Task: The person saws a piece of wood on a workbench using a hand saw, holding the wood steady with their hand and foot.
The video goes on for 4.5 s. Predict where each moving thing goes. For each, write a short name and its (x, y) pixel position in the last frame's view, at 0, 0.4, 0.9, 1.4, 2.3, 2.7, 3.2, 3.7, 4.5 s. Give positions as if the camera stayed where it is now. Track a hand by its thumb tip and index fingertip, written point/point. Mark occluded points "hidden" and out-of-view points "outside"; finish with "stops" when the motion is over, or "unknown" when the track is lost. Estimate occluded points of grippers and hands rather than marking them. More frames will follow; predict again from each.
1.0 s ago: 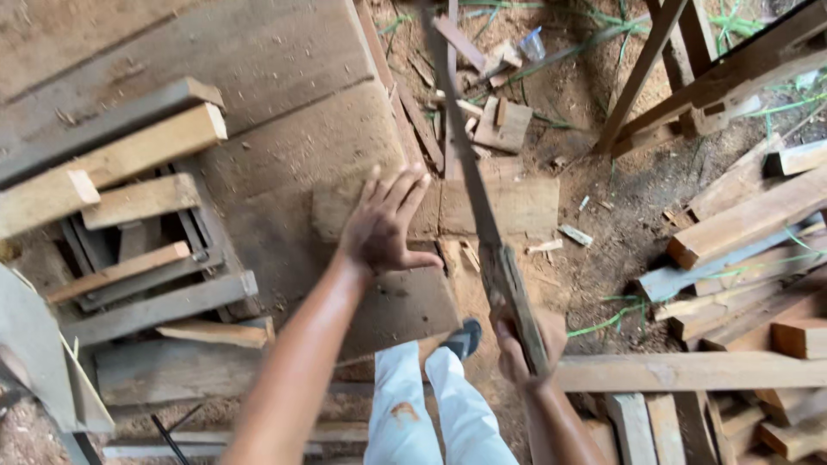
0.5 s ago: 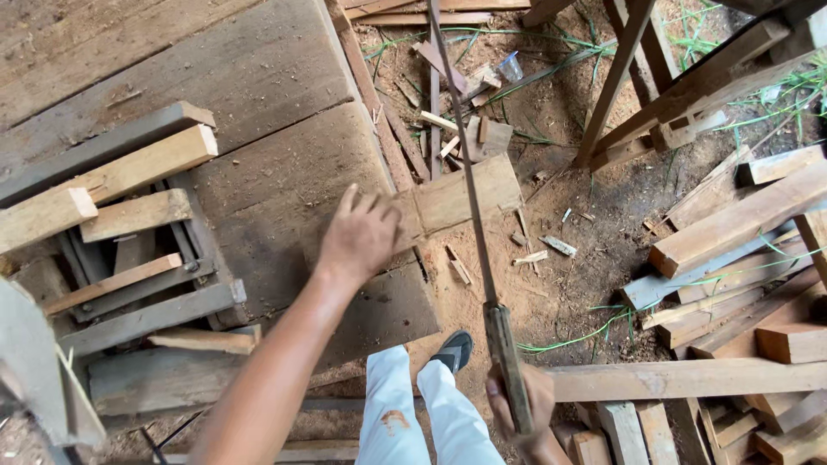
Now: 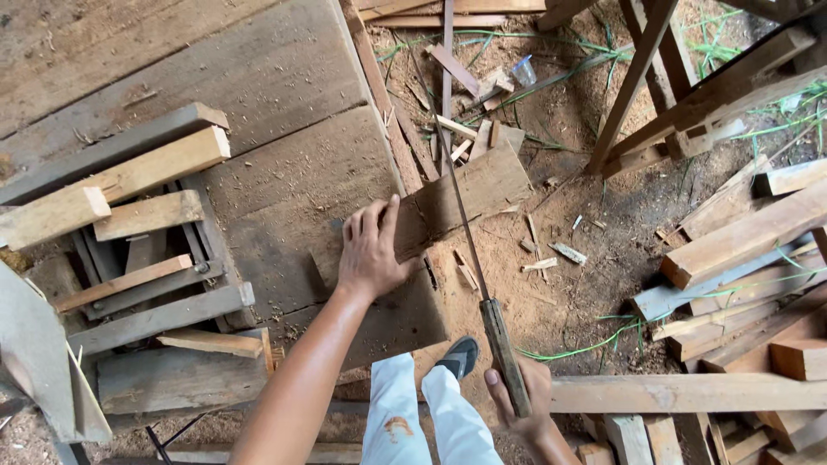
hand saw with wooden handle: (472, 251) (434, 253) (453, 305) (437, 250) (450, 283) (419, 221) (459, 325) (424, 226) (447, 243)
flat brown wooden board: (424, 217) (429, 221) (424, 226) (424, 234) (432, 235) (426, 221) (432, 229) stops
left hand: (418, 260)/(391, 195) (412, 231)/(387, 206) (399, 210)/(389, 214) (406, 210)/(386, 220) (402, 219)/(388, 220) (378, 209)/(370, 202) (410, 210)/(392, 219) (378, 212)/(379, 208) (429, 209)/(392, 214)
right hand: (489, 368)/(501, 381) (453, 349)/(465, 367) (474, 398)/(476, 408) (463, 347)/(468, 370) (468, 388)/(468, 389) (441, 319)/(448, 323) (479, 423)/(481, 430) (438, 330)/(441, 331) (473, 355)/(473, 369)

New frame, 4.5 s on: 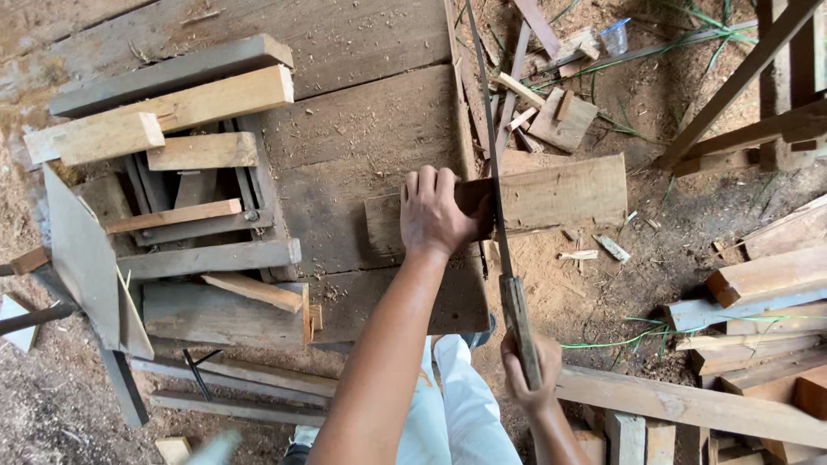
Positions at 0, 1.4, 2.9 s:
left hand: (495, 191)/(451, 188) (471, 186)/(443, 183) (478, 181)/(445, 181)
right hand: (510, 348)/(507, 361) (490, 353)/(491, 351) (501, 325)/(504, 340)

